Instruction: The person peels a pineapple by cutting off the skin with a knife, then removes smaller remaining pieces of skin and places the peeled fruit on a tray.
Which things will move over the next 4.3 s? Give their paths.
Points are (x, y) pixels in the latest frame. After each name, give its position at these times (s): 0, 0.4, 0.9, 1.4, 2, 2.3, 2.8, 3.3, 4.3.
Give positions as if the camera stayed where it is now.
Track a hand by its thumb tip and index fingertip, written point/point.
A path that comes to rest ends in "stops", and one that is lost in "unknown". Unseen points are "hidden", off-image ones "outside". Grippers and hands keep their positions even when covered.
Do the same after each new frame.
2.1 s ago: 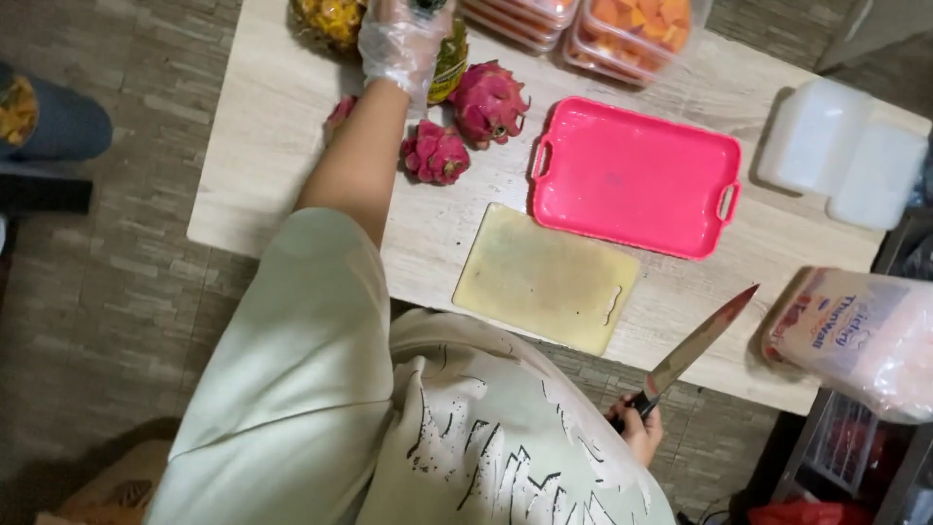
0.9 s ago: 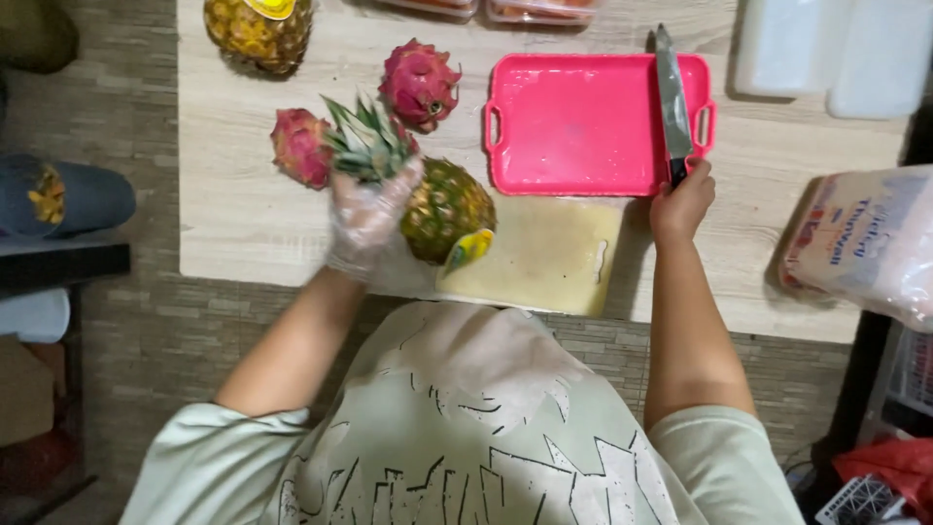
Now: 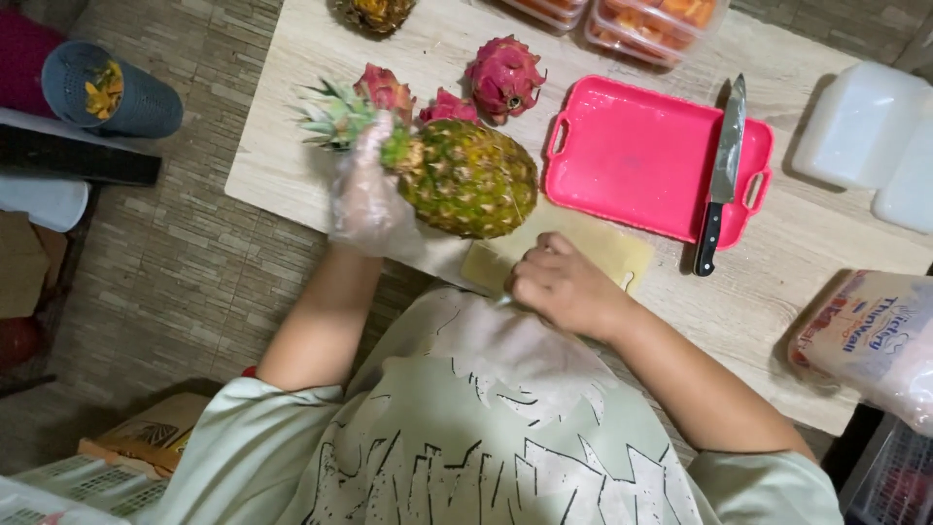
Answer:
black-handled kitchen knife: (723, 175) (723, 175) (723, 175) (723, 175) (723, 175) (723, 175) (723, 175) (731, 174) (660, 254)
pineapple: (464, 179) (380, 209) (174, 224) (131, 275) (146, 226) (173, 219) (441, 236) (546, 259) (564, 246)
yellow pineapple label tag: (503, 299) (501, 210) (390, 191) (315, 179) (318, 167) stops
left hand: (390, 123)/(376, 145) (263, 152)/(283, 137) (79, 197)/(129, 165) (4, 308)/(70, 255) (9, 226)/(92, 206) (33, 209)/(94, 207) (360, 203)/(373, 213) (489, 243)/(480, 258) (589, 290)/(573, 201)
right hand: (527, 294)/(525, 296) (511, 216)/(493, 168) (322, 275)/(324, 266) (310, 147)/(310, 149) (298, 127)/(283, 122) (391, 163)/(387, 157) (663, 245)/(670, 227) (655, 220)/(660, 218) (612, 336)/(618, 322)

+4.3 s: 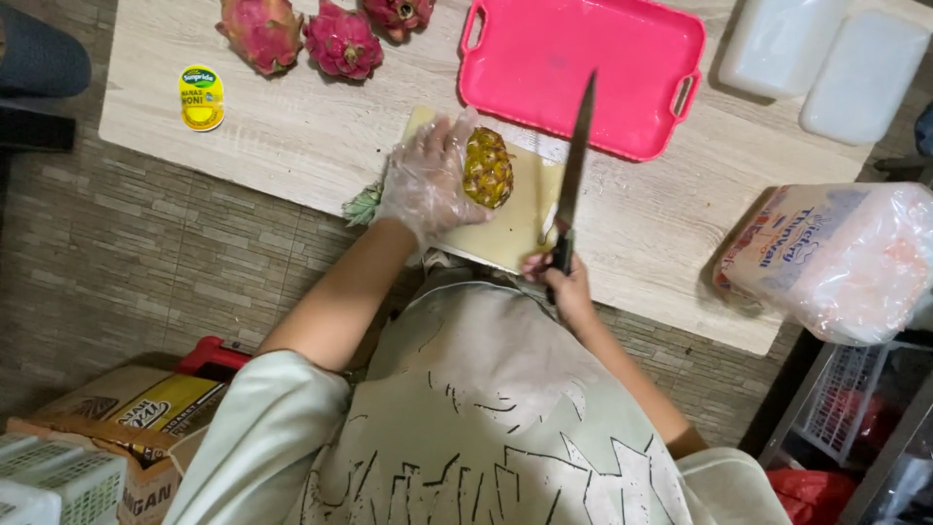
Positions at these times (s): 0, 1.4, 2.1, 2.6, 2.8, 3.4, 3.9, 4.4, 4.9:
black-handled kitchen knife: (571, 175) (521, 206) (534, 198) (511, 159) (528, 197) (523, 178) (532, 206) (570, 191) (590, 128)
left hand: (493, 217)/(469, 117) (492, 228)/(471, 147) (498, 220)/(479, 140) (503, 222)/(482, 143) (499, 220)/(481, 143) (497, 224)/(478, 143) (498, 215)/(478, 139) (476, 227)/(466, 151) (468, 229)/(444, 140)
right hand: (541, 272)/(547, 257) (547, 285)/(555, 265) (556, 276)/(568, 271) (535, 229)/(537, 215) (562, 279)/(561, 261) (538, 241)/(532, 229) (549, 266)/(546, 250) (549, 247)/(562, 246) (555, 183)/(565, 172)

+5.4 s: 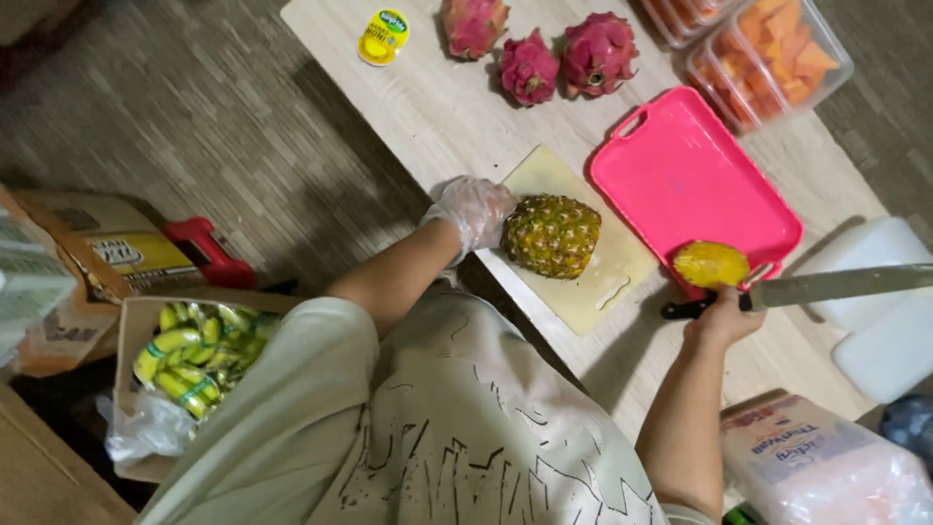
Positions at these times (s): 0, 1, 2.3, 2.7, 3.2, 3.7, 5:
black-handled kitchen knife: (809, 289) (576, 272) (553, 277) (549, 281) (546, 282) (529, 236) (683, 417)
pineapple: (551, 236) (596, 229) (589, 226) (589, 225) (586, 224) (588, 201) (588, 201)
leafy pineapple crown: hidden hidden hidden hidden hidden (532, 233) (770, 198)
left hand: (493, 228)/(499, 211) (535, 234)/(530, 240) (528, 230)/(519, 230) (532, 230)/(519, 224) (516, 233)/(506, 229) (514, 265)/(499, 246) (728, 206)/(738, 195)
right hand: (723, 284)/(747, 283) (571, 332)/(586, 347) (542, 323)/(553, 331) (548, 325)/(558, 313) (540, 318)/(554, 312) (521, 282)/(534, 285) (648, 450)/(650, 465)

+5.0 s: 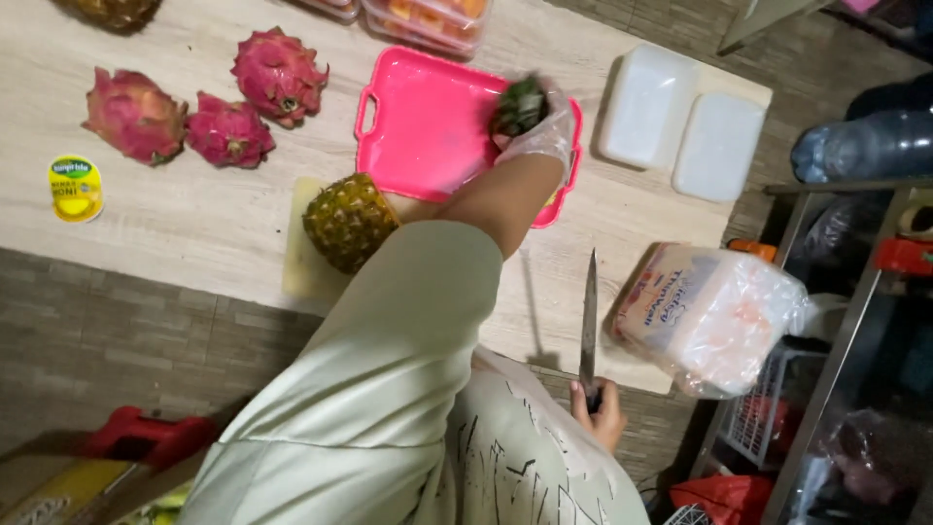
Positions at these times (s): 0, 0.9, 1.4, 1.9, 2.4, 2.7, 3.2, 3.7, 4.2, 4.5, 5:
black-handled kitchen knife: (589, 335) (419, 198) (422, 211) (426, 261) (399, 277) (397, 268) (377, 241) (388, 256) (402, 271) (443, 300) (479, 301)
pineapple: (351, 222) (340, 252) (328, 277) (336, 271) (315, 278) (320, 268) (326, 261) (345, 260) (369, 274) stops
leafy pineapple crown: (520, 111) (527, 130) stops
pineapple peel strip: hidden hidden hidden hidden hidden hidden hidden hidden (418, 226) (428, 224) (450, 153)
left hand: (502, 134)/(505, 116) (361, 238)/(335, 213) (313, 220)/(310, 229) (361, 300)/(343, 212) (371, 312)/(319, 217) (365, 301)/(329, 213) (365, 298)/(329, 212) (368, 295)/(325, 214) (398, 268)/(380, 202) (409, 226)/(418, 205) (443, 172)/(410, 139)
right hand: (576, 386)/(586, 395) (410, 271)/(412, 260) (414, 275)/(416, 266) (432, 325)/(441, 316) (422, 342)/(438, 338) (423, 334)/(438, 332) (421, 309)/(420, 300) (426, 309)/(420, 298) (428, 312)/(429, 300) (479, 342)/(482, 327) (509, 350)/(513, 329)

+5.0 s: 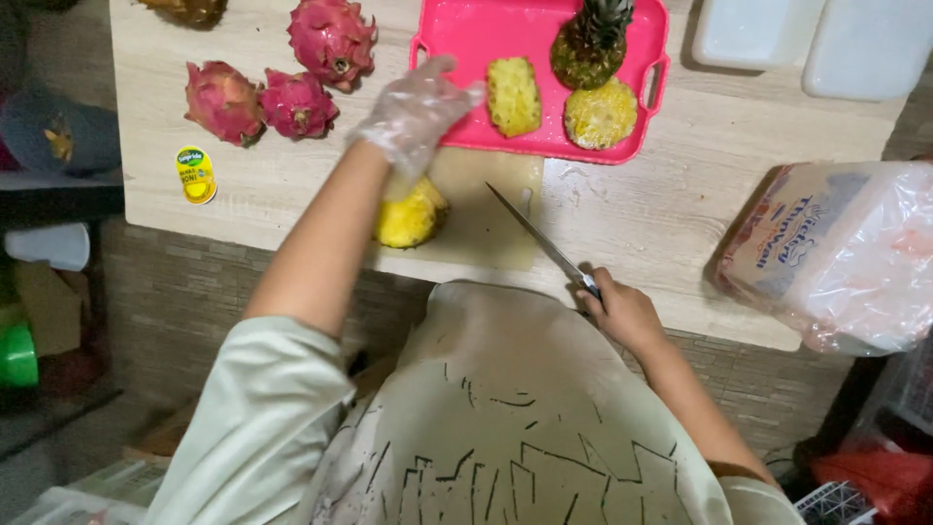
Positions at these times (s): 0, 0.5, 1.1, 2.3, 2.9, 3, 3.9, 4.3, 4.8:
black-handled kitchen knife: (547, 245) (498, 226) (492, 228) (475, 212) (483, 218) (484, 217) (468, 228) (453, 214) (448, 212)
pineapple: (410, 213) (414, 211) (413, 237) (408, 231) (379, 220) (381, 222) (324, 242) (324, 238) (352, 230)
left hand: (486, 100)/(454, 72) (404, 163)/(404, 190) (468, 264)/(421, 175) (460, 249)/(415, 187) (430, 246)/(351, 194) (426, 259)/(373, 184) (438, 234)/(367, 179) (436, 236)/(368, 179) (441, 241)/(374, 174)
right hand: (581, 295)/(586, 273) (531, 286)/(535, 263) (532, 291)/(547, 284) (523, 266)/(520, 251) (518, 269)/(527, 259) (521, 272)/(530, 263) (509, 288)/(524, 281) (503, 266)/(509, 254) (489, 261)/(491, 239)

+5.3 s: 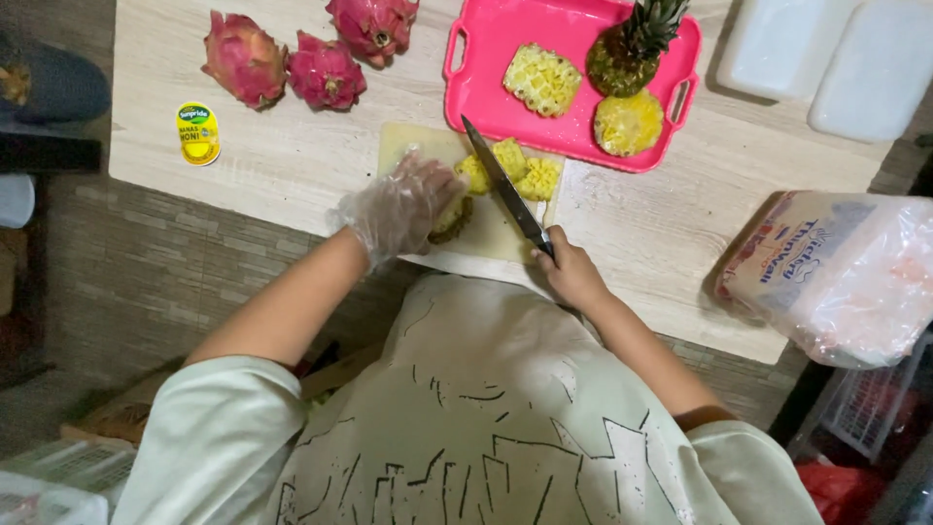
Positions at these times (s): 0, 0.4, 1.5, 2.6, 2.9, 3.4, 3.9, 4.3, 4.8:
black-handled kitchen knife: (510, 194) (502, 210) (493, 204) (480, 209) (493, 219) (483, 214) (470, 224) (460, 217) (453, 208)
pineapple: (440, 209) (431, 190) (419, 204) (430, 211) (435, 217) (429, 222) (420, 220) stops
left hand: (473, 215)/(468, 181) (424, 159)/(407, 136) (443, 211)/(395, 176) (453, 243)/(418, 168) (438, 221)/(451, 200) (451, 244)/(418, 187) (460, 247)/(391, 181) (461, 237)/(396, 177) (456, 248)/(392, 184)
right hand: (535, 256)/(542, 243) (525, 269)/(535, 258) (547, 260)/(558, 247) (518, 252)/(519, 231) (526, 265)/(531, 251) (528, 276)/(537, 267) (517, 287)/(534, 279) (511, 276)/(520, 267) (515, 259)/(511, 249)

